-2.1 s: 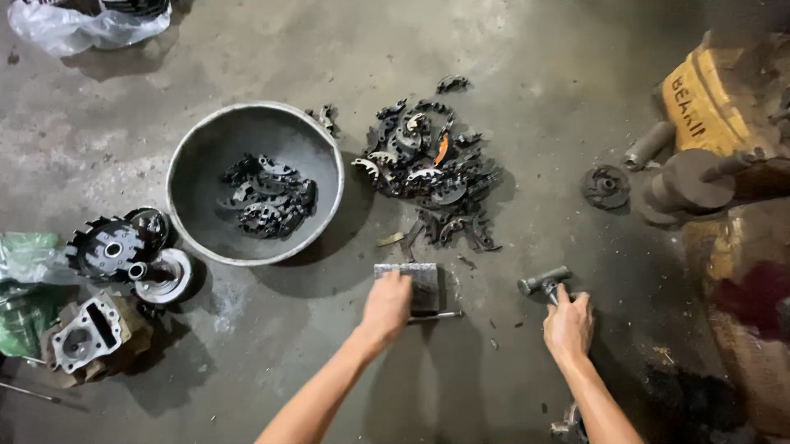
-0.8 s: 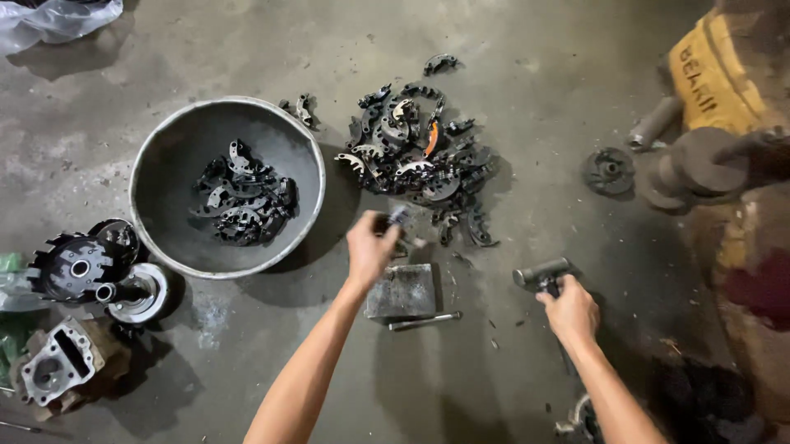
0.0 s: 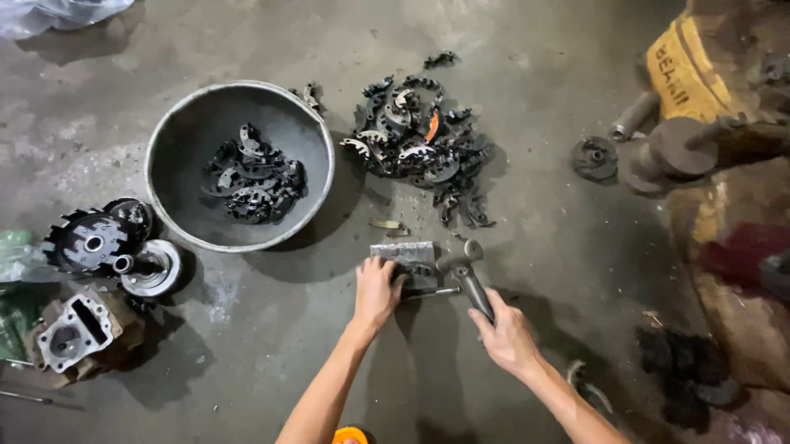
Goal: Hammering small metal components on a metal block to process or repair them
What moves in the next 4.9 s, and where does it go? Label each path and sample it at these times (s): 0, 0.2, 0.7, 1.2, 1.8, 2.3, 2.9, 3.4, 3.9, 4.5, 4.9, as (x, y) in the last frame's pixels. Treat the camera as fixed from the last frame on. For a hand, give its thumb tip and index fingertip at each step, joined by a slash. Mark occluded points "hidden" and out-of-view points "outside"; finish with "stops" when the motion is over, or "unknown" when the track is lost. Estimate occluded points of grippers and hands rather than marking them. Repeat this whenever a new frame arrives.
metal hammer: (469, 277) (469, 247) (478, 245) (485, 259) (439, 265) (439, 258) (451, 247) (464, 262) (433, 306) (464, 286) (499, 271)
right hand: (473, 314)/(475, 303) (464, 287)/(476, 250) (448, 261)/(469, 271) (458, 274)/(460, 283) (445, 296)/(456, 284) (446, 292)/(457, 287) (452, 278)/(460, 273) (466, 296)/(476, 289) (444, 340)/(449, 337) (468, 321)/(471, 319) (471, 296)/(476, 293)

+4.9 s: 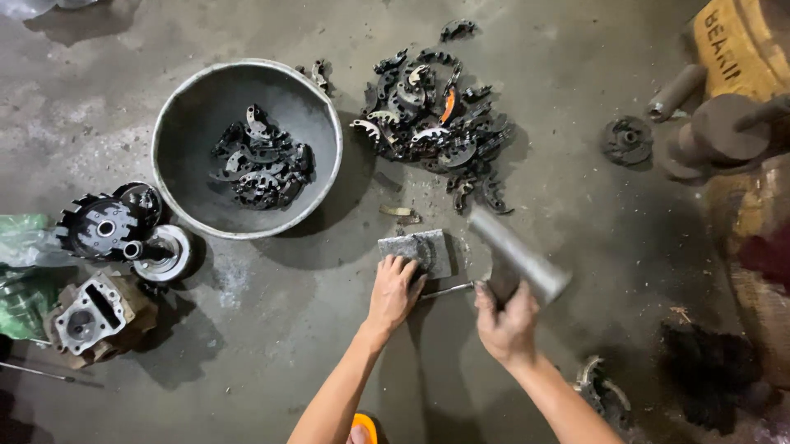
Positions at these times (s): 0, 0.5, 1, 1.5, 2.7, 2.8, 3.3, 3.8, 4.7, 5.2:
metal hammer: (513, 264) (492, 261) (461, 257) (448, 252) (541, 239) (537, 230) (521, 238) (496, 242) (488, 222) (556, 247)
steel chisel: (444, 291) (444, 291) (444, 291) (444, 291) (399, 218) (407, 214) (426, 228) (427, 228) (409, 230) (449, 294)
left hand: (423, 279)/(418, 263) (426, 277)/(417, 268) (423, 279)/(416, 265) (424, 279)/(415, 267) (411, 232)/(409, 220) (415, 225)/(416, 218) (432, 237)/(431, 225) (431, 238)/(431, 228) (419, 230)/(418, 223) (415, 280)/(423, 262)
right hand: (482, 290)/(488, 287) (462, 279)/(464, 277) (445, 276)/(456, 281) (452, 279)/(460, 272) (542, 272)/(557, 262) (525, 262)/(542, 261) (507, 264)/(510, 241) (491, 271)/(496, 243) (485, 251)/(491, 214) (558, 278)/(569, 252)

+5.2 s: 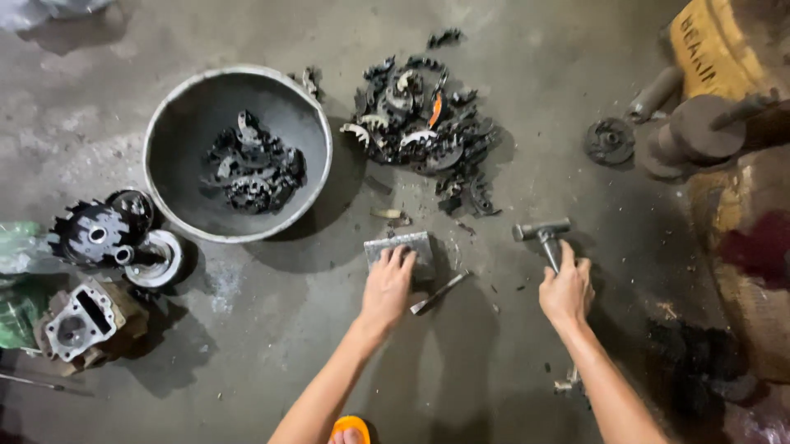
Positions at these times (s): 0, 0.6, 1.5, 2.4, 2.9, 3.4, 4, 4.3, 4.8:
metal hammer: (547, 242) (541, 243) (543, 249) (543, 251) (461, 253) (449, 234) (474, 239) (453, 223) (451, 212)
curved dark clutch shoe: (402, 253) (273, 159) hidden hidden hidden hidden hidden hidden hidden
curved dark clutch shoe: hidden hidden (450, 152) (406, 256) stops
left hand: (407, 274)/(414, 256) (285, 171)/(261, 150) (446, 167)/(441, 157) (395, 252)/(405, 250) (415, 274)/(404, 260) (414, 275)/(407, 262) (412, 274)/(407, 263) (412, 277)/(405, 267) (410, 277)/(403, 269)
right hand: (549, 272)/(560, 246) (539, 276)/(551, 256) (536, 277)/(551, 279) (539, 285)/(561, 268) (463, 277)/(466, 291) (444, 256)/(455, 269) (451, 246)/(447, 254) (446, 246)/(453, 255) (436, 233)/(444, 238)

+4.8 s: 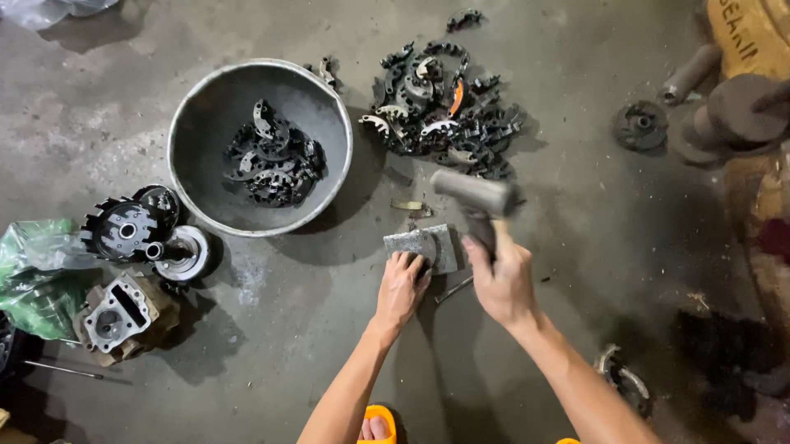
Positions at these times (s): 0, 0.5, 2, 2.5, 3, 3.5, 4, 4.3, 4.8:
metal hammer: (476, 212) (485, 247) (479, 228) (471, 236) (521, 240) (545, 228) stops
steel chisel: (457, 289) (457, 289) (457, 289) (457, 289) (457, 289) (457, 289) (473, 272) (472, 297) (390, 204)
left hand: (431, 276)/(424, 269) (428, 274)/(422, 265) (421, 264)/(408, 261) (420, 265)/(406, 262) (419, 265)/(403, 262) (419, 283)/(397, 240) (465, 295)/(464, 273) (460, 302)/(457, 300) (406, 225)/(404, 211)
right hand: (462, 233)/(470, 239) (477, 269)/(487, 286) (471, 256)/(483, 266) (470, 263)/(484, 266) (519, 266)/(533, 254) (552, 255)/(562, 244) (550, 263)/(562, 256) stops

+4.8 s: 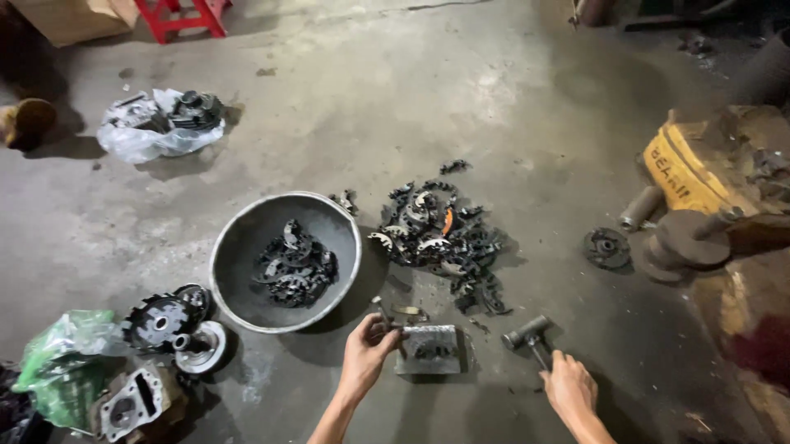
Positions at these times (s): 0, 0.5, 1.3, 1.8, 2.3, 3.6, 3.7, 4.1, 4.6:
metal hammer: (535, 343) (533, 341) (529, 348) (531, 349) (531, 348) (498, 325) (528, 332) (564, 353) (562, 349)
steel chisel: (383, 314) (413, 311) (417, 325) (421, 329) (423, 334) (393, 327) (414, 337) (472, 352) (479, 316)
curved dark clutch shoe: (433, 352) (433, 352) (433, 352) (433, 352) (433, 352) (433, 352) (433, 352) (478, 351) (503, 312)
left hand: (396, 334)/(395, 322) (420, 321)/(423, 318) (417, 336)/(421, 331) (424, 335)/(424, 335) (427, 340)/(428, 337) (398, 329)/(402, 325) (424, 356)/(415, 334) (467, 352)/(470, 355) (479, 324)/(482, 317)
right hand: (546, 374)/(555, 367) (542, 371)/(553, 370) (539, 377)/(552, 376) (542, 382)/(552, 370) (542, 382)/(552, 369) (497, 347)/(504, 318) (524, 358)/(532, 335) (569, 382)/(577, 363) (566, 380)/(575, 357)

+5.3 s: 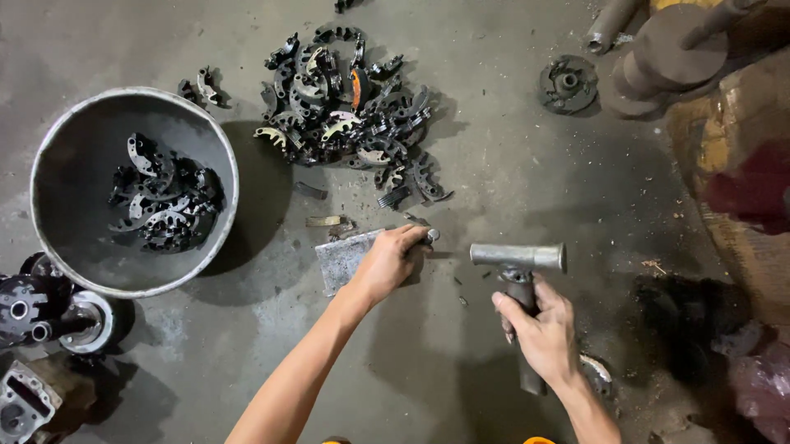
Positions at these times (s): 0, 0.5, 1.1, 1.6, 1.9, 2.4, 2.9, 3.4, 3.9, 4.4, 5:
metal hammer: (518, 280) (502, 265) (497, 257) (503, 274) (502, 278) (506, 283) (468, 277) (477, 288) (483, 297) (463, 254) (457, 272)
steel chisel: (426, 239) (435, 244) (438, 239) (427, 250) (432, 255) (432, 258) (409, 252) (404, 255) (411, 251) (411, 246) (403, 255)
left hand: (418, 253)/(427, 243) (420, 252)/(437, 238) (429, 244)/(436, 244) (418, 262)/(431, 248) (413, 274)/(436, 248) (414, 273)/(435, 250) (408, 261)/(416, 244) (409, 263)/(415, 248) (410, 271)/(417, 262) (408, 266)/(417, 256) (407, 265)/(412, 263)
right hand: (499, 303)/(502, 291) (492, 294)/(496, 260) (490, 273)/(490, 252) (495, 304)/(504, 267) (496, 308)/(510, 265) (497, 309)/(505, 280) (461, 298)/(462, 267) (467, 310)/(466, 291) (467, 311)/(468, 293) (464, 269)/(459, 258) (454, 294)/(461, 281)

